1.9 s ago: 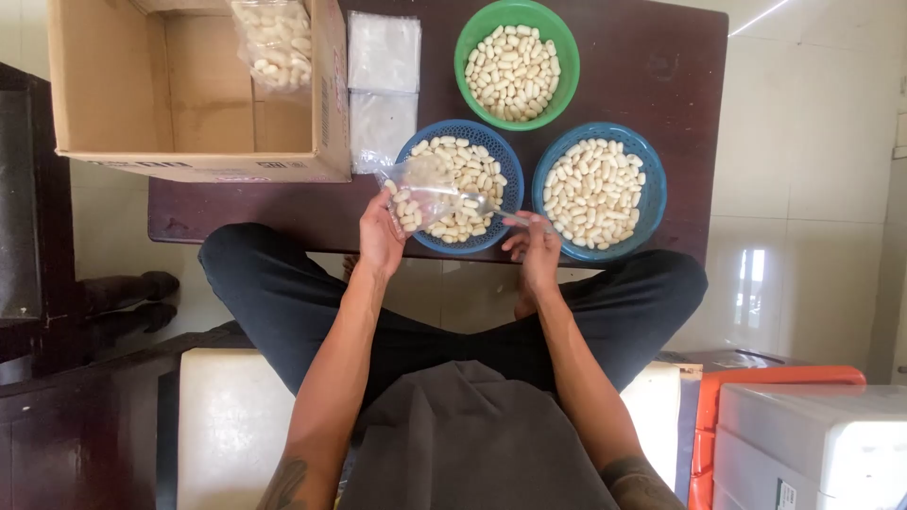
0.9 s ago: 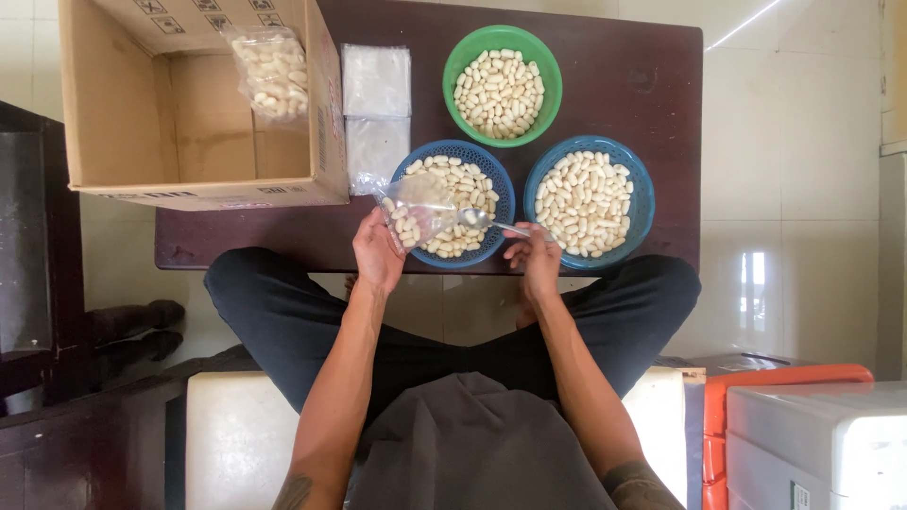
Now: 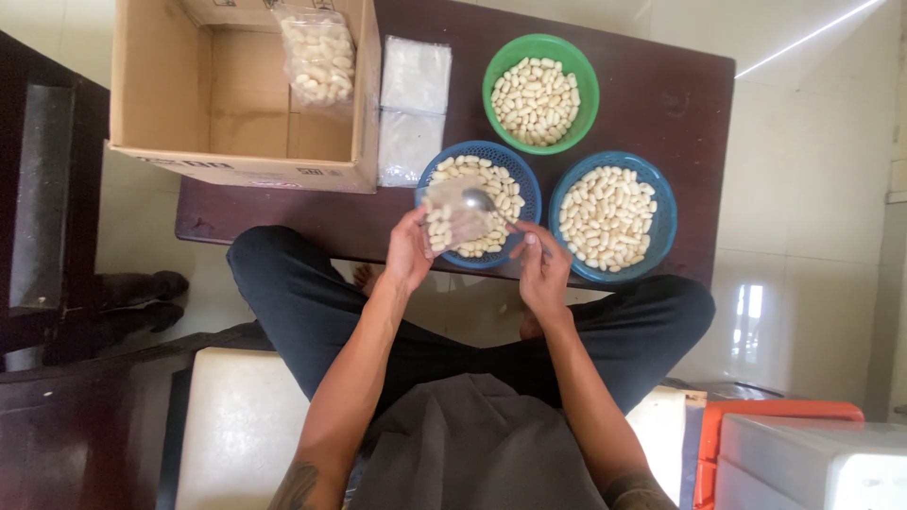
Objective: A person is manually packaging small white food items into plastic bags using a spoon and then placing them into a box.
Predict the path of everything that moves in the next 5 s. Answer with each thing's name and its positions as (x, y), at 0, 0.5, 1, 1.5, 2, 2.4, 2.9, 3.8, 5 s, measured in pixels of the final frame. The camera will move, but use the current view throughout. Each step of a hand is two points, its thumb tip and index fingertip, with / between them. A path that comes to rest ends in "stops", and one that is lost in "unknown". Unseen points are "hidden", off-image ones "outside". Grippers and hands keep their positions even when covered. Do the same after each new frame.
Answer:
clear plastic bag of white food pieces: (453, 217) (447, 212) (450, 219) (459, 219) (455, 218) (464, 226) (461, 220) (418, 224) (426, 216)
metal spoon: (503, 218) (522, 233) (513, 236) (525, 232) (524, 219) (501, 219) (515, 219) (499, 239) (528, 221)
left hand: (423, 199)/(450, 204) (434, 193)/(437, 214) (438, 201)/(440, 212) (434, 195)/(446, 208) (435, 194)/(449, 207) (449, 210)/(456, 213) (433, 202)/(452, 203) (379, 212)/(413, 202) (426, 207)/(421, 205)
right hand: (535, 234)/(516, 224) (549, 237)/(532, 237) (546, 240)/(528, 236) (558, 237)/(539, 232) (564, 228)/(543, 221) (522, 233)/(510, 221) (550, 234)/(529, 225) (530, 240)/(514, 238) (561, 234)/(542, 226)

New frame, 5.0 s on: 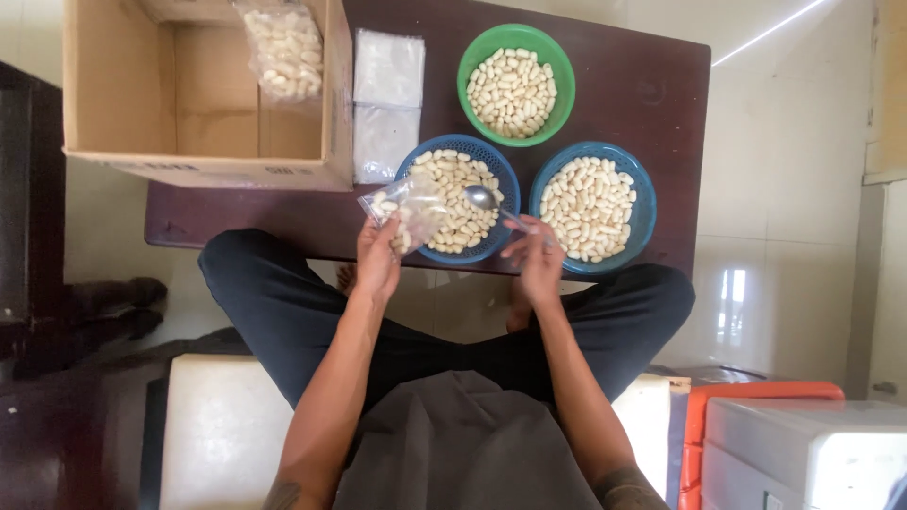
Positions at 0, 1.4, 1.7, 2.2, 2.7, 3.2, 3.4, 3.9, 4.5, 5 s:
clear plastic bag of white food pieces: (402, 213) (430, 222) (429, 222) (380, 211) (398, 213) (398, 214) (411, 218) (426, 215) (403, 208) (403, 216)
metal spoon: (507, 214) (473, 213) (471, 218) (492, 226) (472, 238) (484, 230) (501, 226) (483, 230) (512, 214) (472, 218)
left hand: (402, 204)/(397, 202) (407, 207)/(415, 207) (404, 208)/(414, 207) (356, 204)/(376, 199) (368, 202)/(388, 204) (367, 197)/(390, 210) (381, 200)/(398, 210) (413, 212)/(412, 201) (403, 209)/(385, 195) (366, 202)/(396, 203)
right hand: (540, 226)/(522, 219) (501, 219)/(485, 214) (497, 236)/(483, 223) (532, 226)/(509, 223) (497, 235)/(479, 235) (516, 234)/(499, 232) (536, 236)/(518, 230) (514, 233)/(494, 230) (549, 224)/(528, 217) (495, 221)/(480, 218)

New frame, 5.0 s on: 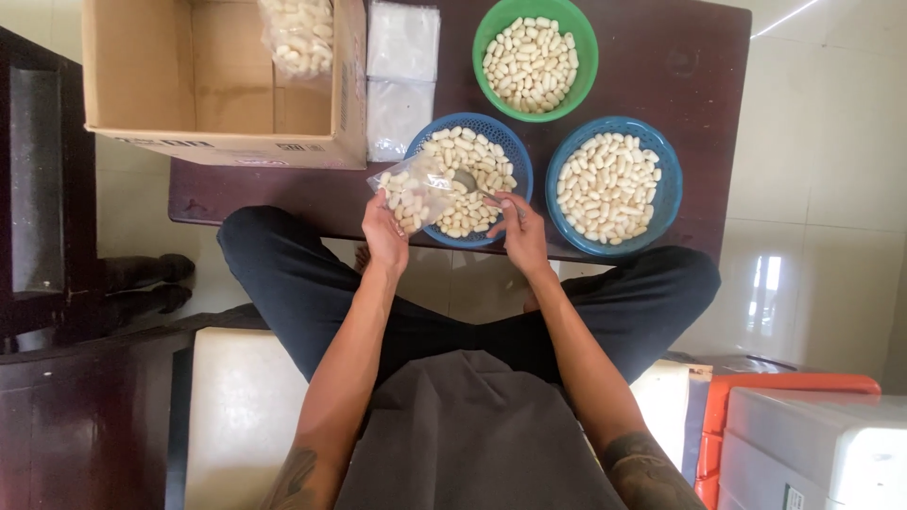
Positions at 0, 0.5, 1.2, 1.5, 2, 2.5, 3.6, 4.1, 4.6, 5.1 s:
metal spoon: (485, 195) (500, 191) (490, 198) (491, 199) (511, 190) (503, 204) (503, 204) (518, 196) (523, 197) (489, 209)
left hand: (376, 178)/(406, 180) (366, 190)/(397, 171) (373, 168)/(401, 192) (375, 168)/(398, 202) (365, 183)/(393, 171) (366, 163)/(404, 173) (371, 185)/(400, 173) (383, 179)/(409, 174) (397, 178)/(419, 176) (420, 183)/(423, 178)
right hand: (508, 199)/(493, 196) (538, 199)/(518, 193) (521, 212)/(501, 202) (526, 215)/(506, 203) (529, 198)/(519, 193) (537, 199)/(515, 203) (526, 203)/(508, 203) (550, 202)/(529, 201) (561, 203)/(541, 202) (515, 218)/(500, 211)

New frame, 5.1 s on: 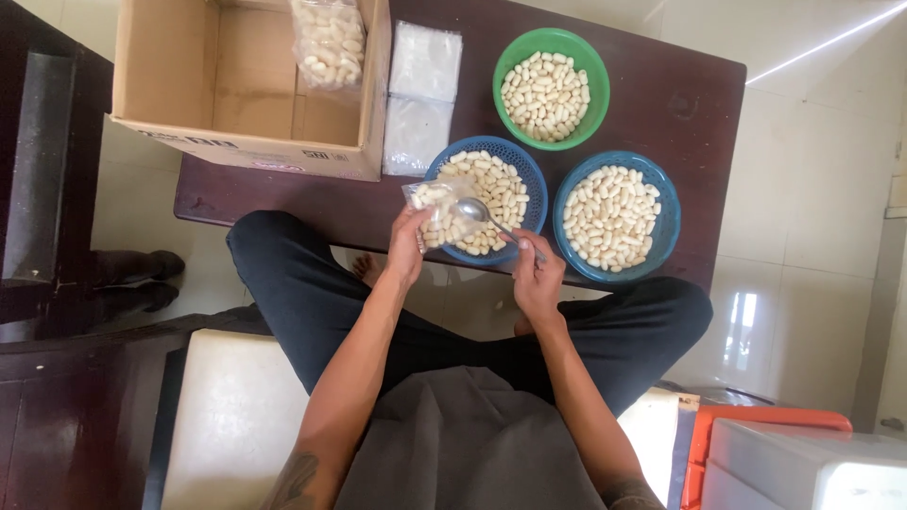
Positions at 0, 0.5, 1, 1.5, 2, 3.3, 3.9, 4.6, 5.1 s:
clear plastic bag of white food pieces: (442, 210) (429, 202) (432, 206) (446, 211) (446, 211) (441, 212) (443, 228) stops
metal spoon: (502, 229) (522, 221) (504, 229) (516, 212) (498, 227) (529, 223) (525, 217) (497, 222) (507, 233)
left hand: (435, 200)/(436, 195) (414, 198)/(417, 191) (406, 192)/(427, 194) (422, 200)/(431, 198) (423, 201)/(427, 198) (421, 201)/(423, 194) (432, 207)/(436, 205) stops
right hand: (526, 240)/(512, 232) (549, 229)/(536, 227) (538, 237)/(520, 231) (552, 221)/(533, 213) (521, 244)/(506, 229) (561, 234)/(545, 228) (564, 230)/(543, 222) (518, 238)/(504, 226) (533, 255)/(517, 237)

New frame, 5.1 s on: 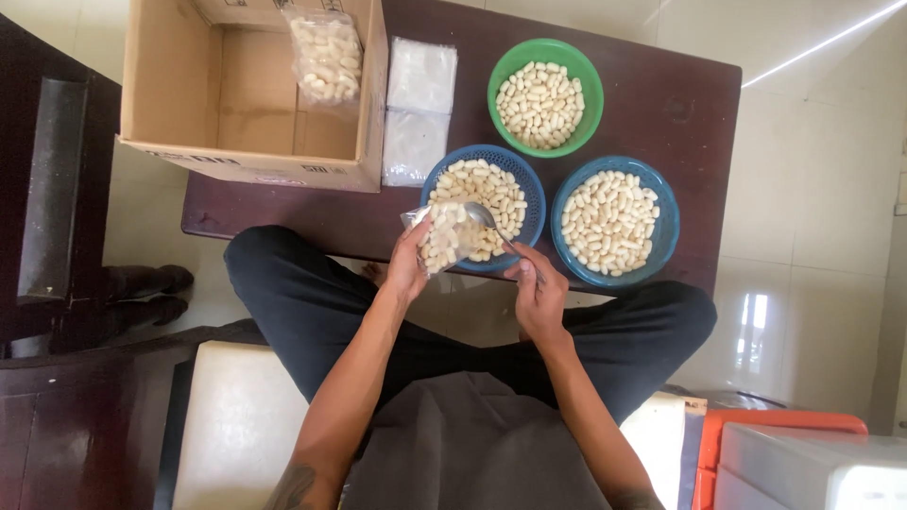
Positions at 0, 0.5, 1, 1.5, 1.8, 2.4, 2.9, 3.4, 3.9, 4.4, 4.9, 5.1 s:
clear plastic bag of white food pieces: (444, 235) (438, 223) (432, 217) (430, 221) (429, 218) (438, 222) (418, 219) (429, 222) (437, 224) (433, 219) (438, 218) (446, 230)
metal spoon: (505, 239) (533, 220) (507, 240) (499, 242) (511, 237) (517, 236) (536, 221) (505, 235) (522, 229) (517, 230) (522, 239) (498, 227)
left hand: (433, 212)/(441, 209) (431, 218)/(431, 208) (441, 217)/(429, 202) (413, 205)/(428, 209) (411, 204)/(428, 205) (457, 226)/(437, 207) (406, 199)/(416, 205) (418, 202)/(425, 211) (424, 207)/(429, 211) (424, 205)/(425, 208) (443, 213)/(429, 199) (445, 222)/(437, 209)
right hand: (530, 260)/(514, 244) (559, 237)/(543, 226) (533, 240)/(516, 240) (529, 243)/(512, 242) (542, 241)/(524, 237) (546, 236)/(527, 235) (564, 232)/(547, 226) (534, 240)/(518, 237) (556, 238)/(538, 233) (547, 245)/(529, 235) (528, 245)/(535, 238) (490, 256)/(513, 235)

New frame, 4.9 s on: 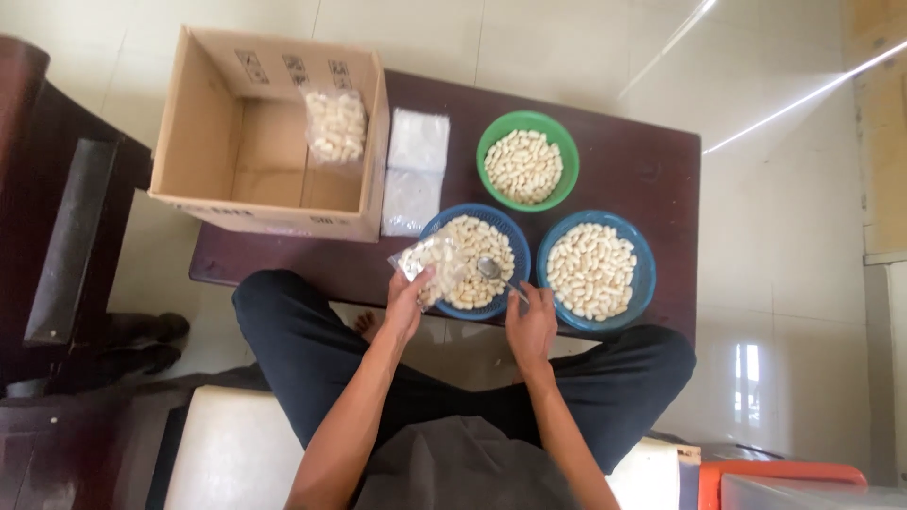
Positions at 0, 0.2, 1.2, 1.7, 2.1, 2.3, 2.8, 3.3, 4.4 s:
clear plastic bag of white food pieces: (431, 266) (439, 278) (470, 275) (472, 271) (466, 273) (465, 272) (461, 268) (484, 265) (474, 284)
metal spoon: (510, 286) (487, 275) (478, 306) stops
left hand: (436, 261)/(423, 249) (438, 270)/(431, 258) (440, 281)/(433, 255) (470, 272)/(463, 248) (454, 266)/(446, 250) (448, 258)/(443, 247) (459, 263)/(434, 222) (501, 245)/(494, 248) (487, 248)/(485, 258)
right hand: (516, 292)/(522, 285) (480, 301)/(501, 282) (489, 281)/(500, 264) (486, 275)/(496, 243) (483, 275)/(494, 238) (483, 275)/(491, 268) (475, 267)/(482, 257) (478, 261)/(479, 254) (472, 269)/(475, 270)

